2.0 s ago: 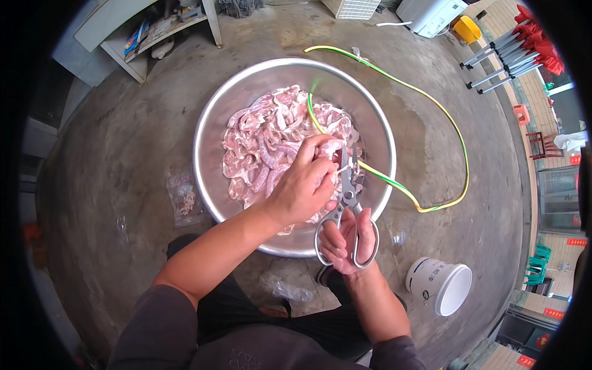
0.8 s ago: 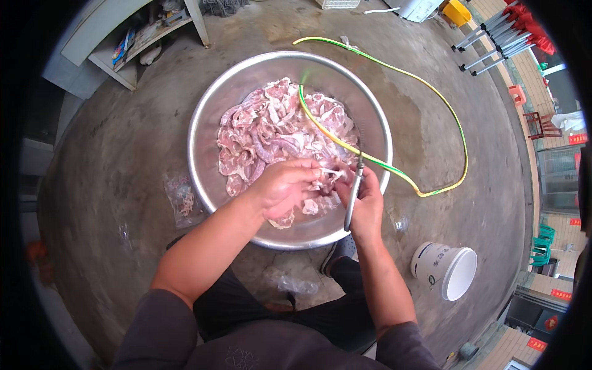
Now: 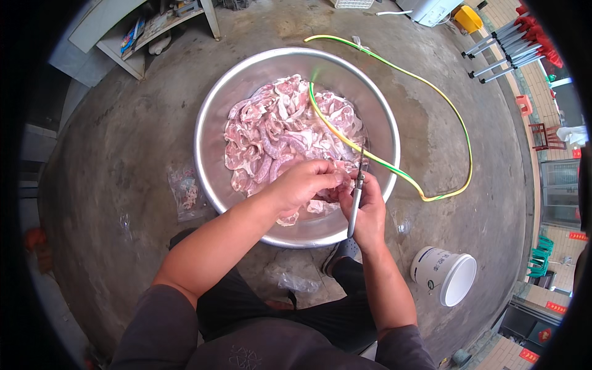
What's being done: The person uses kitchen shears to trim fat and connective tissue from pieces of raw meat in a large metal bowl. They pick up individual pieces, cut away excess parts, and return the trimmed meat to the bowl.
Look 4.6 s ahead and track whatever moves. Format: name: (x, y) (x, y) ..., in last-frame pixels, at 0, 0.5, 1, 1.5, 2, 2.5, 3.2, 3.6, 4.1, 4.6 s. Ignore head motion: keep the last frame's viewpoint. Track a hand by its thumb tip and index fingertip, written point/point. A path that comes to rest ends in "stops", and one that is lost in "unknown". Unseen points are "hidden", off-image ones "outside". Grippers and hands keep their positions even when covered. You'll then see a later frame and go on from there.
metal kitchen shears: (357, 190) (366, 187) (339, 206) (345, 197) (348, 193) (387, 181) (375, 184) (364, 182) (371, 178) (387, 187)
piece of raw meat: (339, 180) (338, 172) (319, 146) (331, 158) (333, 164) (337, 181) (346, 184) (332, 190) (333, 189) (353, 192)
left hand: (337, 177)/(346, 179) (329, 162)/(337, 162) (316, 145)/(316, 141) (332, 164)/(333, 160) (334, 168)/(336, 166) (331, 171)/(344, 163) (236, 134)/(242, 131) (171, 178)/(167, 180) (304, 193)/(301, 193) (329, 183)/(330, 161)
right hand: (342, 189)/(349, 172) (344, 189)/(362, 168) (342, 220)/(323, 212) (350, 206)/(326, 203) (357, 197)/(326, 200) (382, 185)/(364, 179) (355, 187)/(358, 180) (349, 189)/(351, 180) (352, 187)/(341, 180) (373, 186)/(358, 190)

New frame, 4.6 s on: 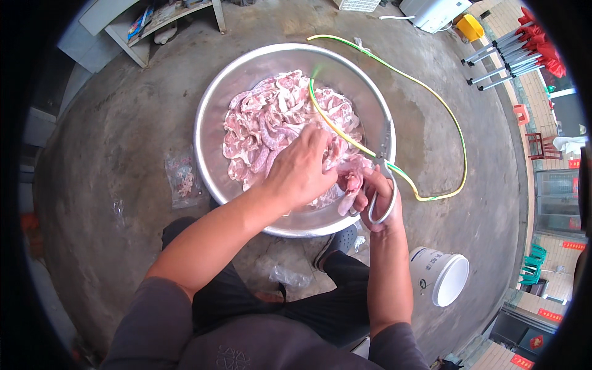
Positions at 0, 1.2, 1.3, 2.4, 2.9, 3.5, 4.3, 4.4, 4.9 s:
metal kitchen shears: (383, 170) (339, 183) (343, 182) (383, 167) (379, 165) (377, 170) (366, 178) (365, 173) (380, 163)
piece of raw meat: (350, 174) (311, 120) (314, 121) (328, 146) (344, 174) (351, 168) (326, 147) (327, 151) (340, 156)
left hand: (327, 165)/(328, 143) (297, 120)/(306, 118) (295, 121)/(304, 117) (320, 145)/(330, 111) (343, 165)/(346, 149) (342, 166)/(343, 158) (311, 139)/(315, 144) (319, 144)/(312, 142) (336, 170)/(334, 156)
right hand: (369, 169)/(355, 173) (345, 194)/(323, 194) (349, 195)/(327, 191) (377, 168)/(364, 162) (357, 180)/(356, 160) (348, 179)/(359, 162) (336, 178)/(363, 158) (337, 176)/(363, 157) (354, 168)/(365, 153)

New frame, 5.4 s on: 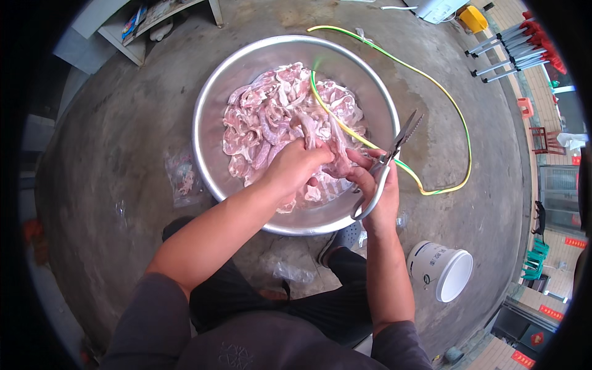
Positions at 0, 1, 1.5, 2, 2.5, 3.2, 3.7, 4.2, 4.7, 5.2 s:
metal kitchen shears: (386, 162) (379, 163) (375, 163) (381, 161) (381, 160) (343, 185) (330, 190) (335, 184) (368, 182) (373, 164)
piece of raw meat: (331, 150) (339, 154) (343, 159) (343, 158) (348, 166) (313, 126) (311, 123) (323, 141) (309, 133) (341, 172)
left hand: (328, 153)/(329, 156) (340, 174)/(337, 158) (336, 179)/(341, 163) (337, 176)/(341, 164) (339, 187)/(342, 177) (310, 135)/(308, 143) (308, 137)/(303, 140) (318, 157)/(321, 146) (301, 145)/(302, 140) (332, 186)/(336, 174)
right hand: (356, 169)/(368, 151) (355, 167)/(366, 150) (350, 165)/(362, 151) (357, 164)/(367, 152) (358, 163)/(366, 153) (348, 197)/(330, 188) (326, 197)/(316, 195) (337, 183)/(320, 186) (362, 190)/(352, 180) (352, 169)/(355, 161)

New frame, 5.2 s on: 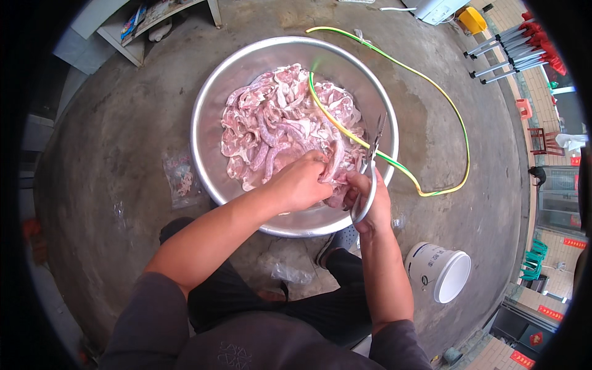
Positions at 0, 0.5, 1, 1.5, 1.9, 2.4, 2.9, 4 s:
metal kitchen shears: (370, 166) (378, 169) (365, 178) (374, 169) (380, 166) (327, 199) (334, 191) (360, 189)
piece of raw meat: (339, 174) (342, 172) (342, 172) (340, 173) (335, 160) (307, 126) (317, 136) (309, 133)
left hand: (329, 189)/(334, 176) (337, 180)/(337, 174) (335, 193)/(336, 180) (337, 183)/(335, 174) (327, 168)/(333, 158) (299, 132)/(298, 128) (310, 150)/(313, 147) (300, 141)/(305, 134)
right hand: (349, 171)/(352, 163) (355, 171)/(360, 163) (345, 178)/(350, 163) (351, 171)/(354, 160) (363, 165)/(367, 159) (331, 208)/(315, 206) (330, 194)/(319, 193) (364, 197)/(346, 196)

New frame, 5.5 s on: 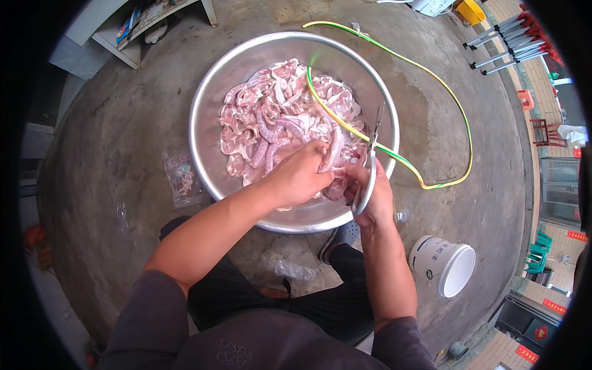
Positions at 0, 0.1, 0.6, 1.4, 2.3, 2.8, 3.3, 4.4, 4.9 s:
metal kitchen shears: (370, 159) (375, 157) (337, 191) (334, 186) (352, 170) (337, 167) (351, 173) (374, 166) (394, 164)
piece of raw meat: (337, 166) (338, 166) (311, 127) (324, 144) (325, 147) (311, 166) (332, 175) (348, 159) (350, 157)
small meat trimming: hidden hidden hidden hidden hidden (295, 160) (206, 127) hidden hidden
left hand: (331, 175)/(336, 164) (330, 173)/(334, 163) (299, 134)/(302, 122) (308, 158)/(316, 151) (321, 158)/(327, 154) (304, 137)/(314, 142) (202, 128)/(209, 125) (333, 175)/(340, 135) (333, 170)/(343, 129)
right hand: (349, 164)/(353, 153) (352, 163)/(355, 154) (340, 200)/(324, 198) (338, 174)/(315, 188) (332, 177)/(351, 156) (334, 183)/(346, 161) (342, 184)/(354, 167) (352, 163)/(372, 152) (363, 164)/(381, 150)

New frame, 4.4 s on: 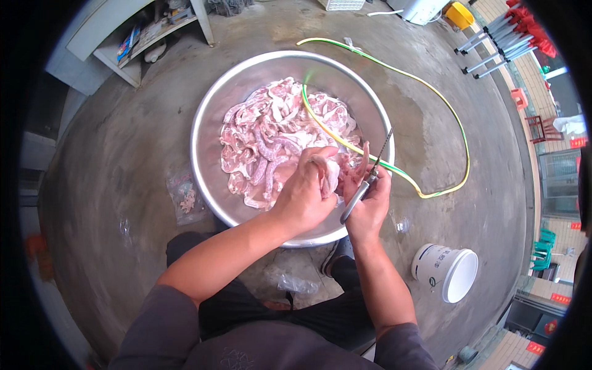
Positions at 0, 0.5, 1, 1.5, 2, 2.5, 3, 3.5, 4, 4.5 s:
metal kitchen shears: (368, 179) (386, 176) (387, 180) (401, 191) (374, 179) (368, 181) (360, 185) (368, 181) (391, 173) (418, 197)
piece of raw meat: (342, 174) (344, 172) (344, 174) (344, 174) (325, 171) (315, 183) (312, 197) (185, 15) hidden hidden
left hand: (329, 189)/(334, 152) (329, 185)/(336, 146) (328, 188)/(340, 155) (326, 174)/(334, 145) (323, 170)/(329, 157) (304, 150)/(327, 164) (316, 179)/(327, 177) (148, 16)/outside (236, 91)/(235, 103) (277, 204)/(280, 193)
right hand: (347, 177)/(366, 165) (356, 177)/(373, 163) (353, 179)/(377, 165) (356, 200)/(380, 170) (350, 186)/(363, 167) (341, 187)/(358, 166) (340, 186)/(354, 168) (349, 180)/(356, 171) (367, 178)/(372, 167) (412, 200)/(406, 194)

